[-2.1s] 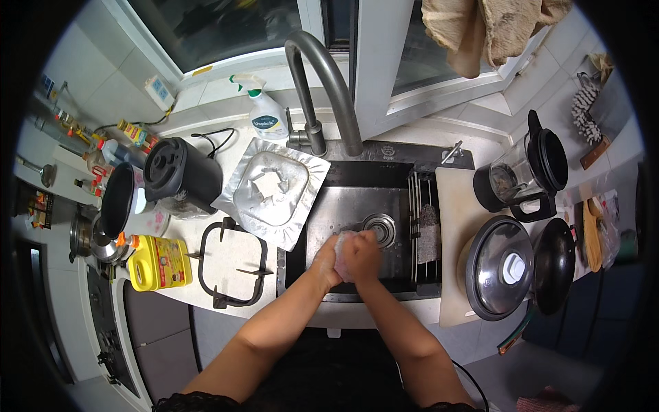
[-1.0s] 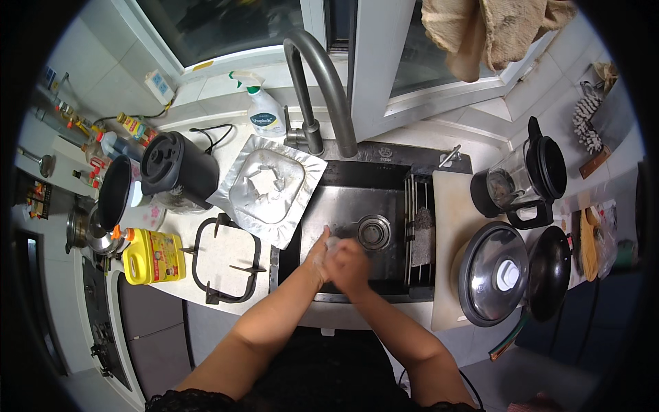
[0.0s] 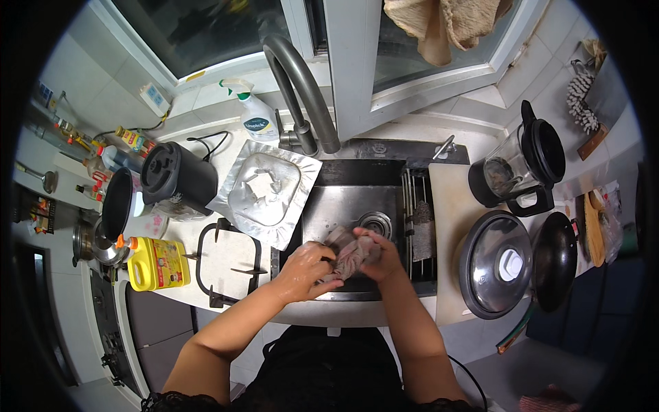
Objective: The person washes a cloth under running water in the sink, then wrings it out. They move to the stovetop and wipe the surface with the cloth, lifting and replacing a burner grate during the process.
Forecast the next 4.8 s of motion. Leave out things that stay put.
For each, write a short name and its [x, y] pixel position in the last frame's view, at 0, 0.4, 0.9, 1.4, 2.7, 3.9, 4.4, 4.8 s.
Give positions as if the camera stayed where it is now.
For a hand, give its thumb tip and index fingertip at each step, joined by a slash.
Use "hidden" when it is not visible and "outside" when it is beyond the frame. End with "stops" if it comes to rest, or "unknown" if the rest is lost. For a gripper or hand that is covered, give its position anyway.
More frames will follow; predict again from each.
pinkish-gray dishcloth: [349, 252] [345, 244] [340, 259] [325, 240] [330, 234] [341, 234] [338, 242] [343, 248]
left hand: [339, 282]/[327, 272] [311, 220]/[350, 225] [334, 234]/[350, 237] [318, 228]/[332, 237] [332, 229]/[341, 232] [326, 212]/[344, 222] [320, 215]/[342, 228] [327, 216]/[350, 229]
right hand: [378, 233]/[359, 232] [381, 245]/[353, 216] [341, 234]/[348, 233] [321, 258]/[325, 253] [327, 248]/[330, 251] [335, 239]/[341, 237] [329, 243]/[336, 244] [340, 233]/[345, 235]

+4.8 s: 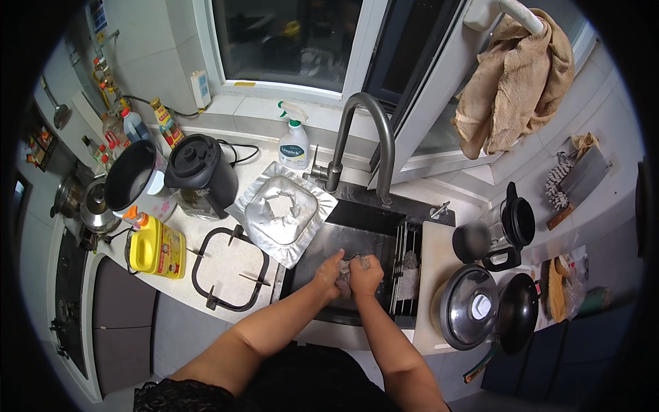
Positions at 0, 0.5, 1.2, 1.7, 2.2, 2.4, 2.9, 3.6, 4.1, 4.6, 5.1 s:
pinkish-gray dishcloth: [346, 276] [353, 273] [343, 282] [336, 270] [341, 283] [330, 279] [344, 282] [347, 268] [358, 261] [342, 254] [348, 261]
left hand: [336, 247]/[352, 262] [334, 244]/[352, 256] [336, 258]/[350, 270] [335, 259]/[346, 265] [337, 264]/[347, 269] [336, 264]/[346, 269] [343, 261]/[354, 266] [334, 239]/[337, 249] [342, 248]/[340, 239] [331, 227]/[338, 226] [345, 239]/[351, 236]
right hand: [349, 262]/[353, 265] [367, 257]/[364, 258] [352, 269]/[354, 271] [332, 275]/[338, 278] [347, 272]/[351, 273] [334, 277]/[339, 279] [350, 267]/[355, 271] [378, 265]/[374, 274] [396, 259]/[391, 263] [362, 296]/[360, 292] [347, 283]/[358, 257]

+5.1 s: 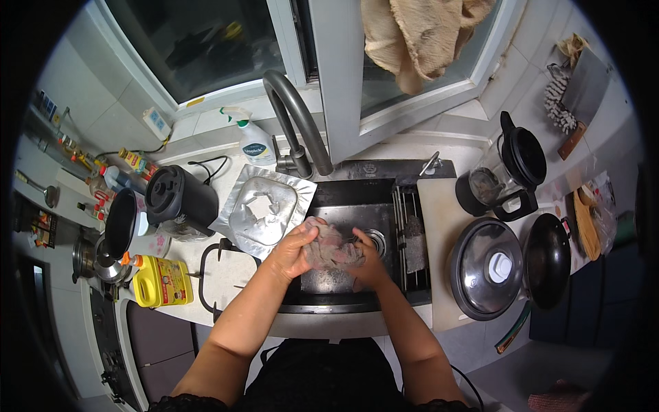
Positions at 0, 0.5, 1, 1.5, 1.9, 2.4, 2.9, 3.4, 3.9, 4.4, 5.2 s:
pinkish-gray dishcloth: [332, 248] [339, 258] [342, 267] [326, 261] [322, 277] [330, 267] [324, 284] [335, 273] [335, 262] [336, 261] [339, 250]
left hand: [313, 229]/[322, 223] [312, 242]/[334, 244] [325, 243]/[345, 250] [321, 250]/[333, 254] [328, 251]/[339, 255] [328, 252]/[338, 258] [326, 250]/[336, 255] [329, 250]/[342, 257] [326, 240]/[335, 239] [312, 244]/[333, 253] [342, 247]/[345, 247]
right hand: [341, 270]/[349, 239] [368, 247]/[347, 243] [335, 257]/[343, 258] [315, 269]/[318, 266] [327, 262]/[329, 262] [331, 264]/[336, 265] [320, 273]/[325, 266] [348, 251]/[351, 255] [356, 245]/[334, 253] [342, 239]/[339, 238] [335, 259]/[340, 264]

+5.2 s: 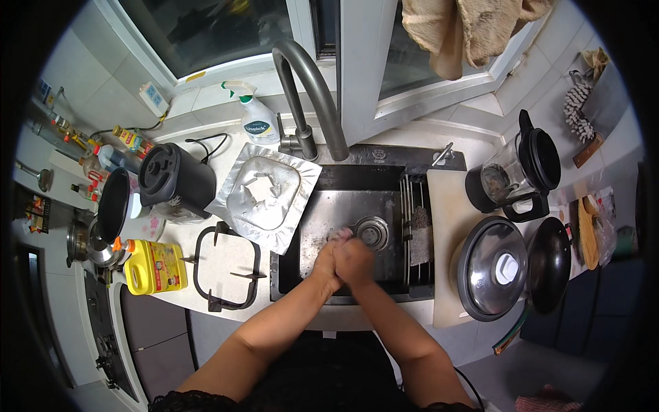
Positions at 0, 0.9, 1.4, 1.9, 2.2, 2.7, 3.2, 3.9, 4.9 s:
pinkish-gray dishcloth: [340, 238] [326, 243] [328, 252] [335, 258] [354, 255] [325, 254] [337, 261] [335, 265] [344, 256]
left hand: [342, 235]/[346, 235] [333, 243]/[343, 242] [294, 221]/[318, 223] [301, 228]/[332, 230] [325, 234]/[345, 242] [321, 232]/[341, 242] [326, 236]/[346, 244] [334, 240]/[345, 246] [321, 234]/[342, 249]
right hand: [336, 249]/[341, 254] [317, 256]/[322, 256] [348, 256]/[341, 257] [354, 253]/[339, 249] [370, 235]/[370, 240] [332, 250]/[339, 254] [342, 243]/[348, 246] [339, 243]/[346, 247] [352, 250]/[342, 237]

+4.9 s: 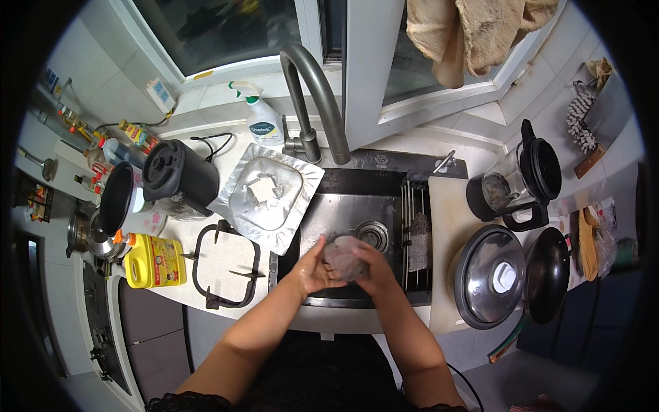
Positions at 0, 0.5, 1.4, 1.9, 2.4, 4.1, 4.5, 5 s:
pinkish-gray dishcloth: [346, 259] [322, 256] [338, 252] [341, 256] [348, 253] [343, 267] [339, 262] [342, 260]
left hand: [325, 236]/[344, 252] [312, 230]/[328, 237] [334, 240]/[345, 242] [328, 238]/[339, 239] [319, 241]/[340, 247] [335, 248]/[344, 253] [317, 236]/[333, 245] [340, 245]/[350, 248]
right hand: [355, 254]/[345, 240] [318, 247]/[327, 249] [336, 247]/[345, 251] [355, 247]/[352, 243] [374, 232]/[363, 229] [359, 242]/[359, 243] [364, 255]/[359, 249] [342, 254]/[346, 250]

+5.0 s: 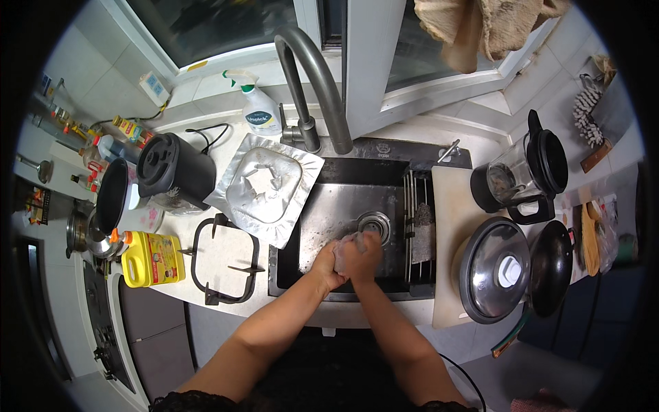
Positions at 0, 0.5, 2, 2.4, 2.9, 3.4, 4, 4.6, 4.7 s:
pinkish-gray dishcloth: [343, 253] [328, 263] [341, 251] [338, 250] [339, 257] [322, 261] [339, 261] [341, 260] [337, 265]
left hand: [341, 237]/[351, 241] [334, 237]/[346, 242] [331, 230]/[347, 232] [303, 213]/[338, 225] [336, 236]/[349, 241] [332, 239]/[342, 245] [338, 239]/[350, 240] stops
right hand: [342, 247]/[347, 243] [323, 258]/[329, 259] [371, 225]/[366, 222] [371, 243]/[352, 239] [344, 242]/[350, 246] [334, 243]/[340, 245] [345, 236]/[350, 239] stops

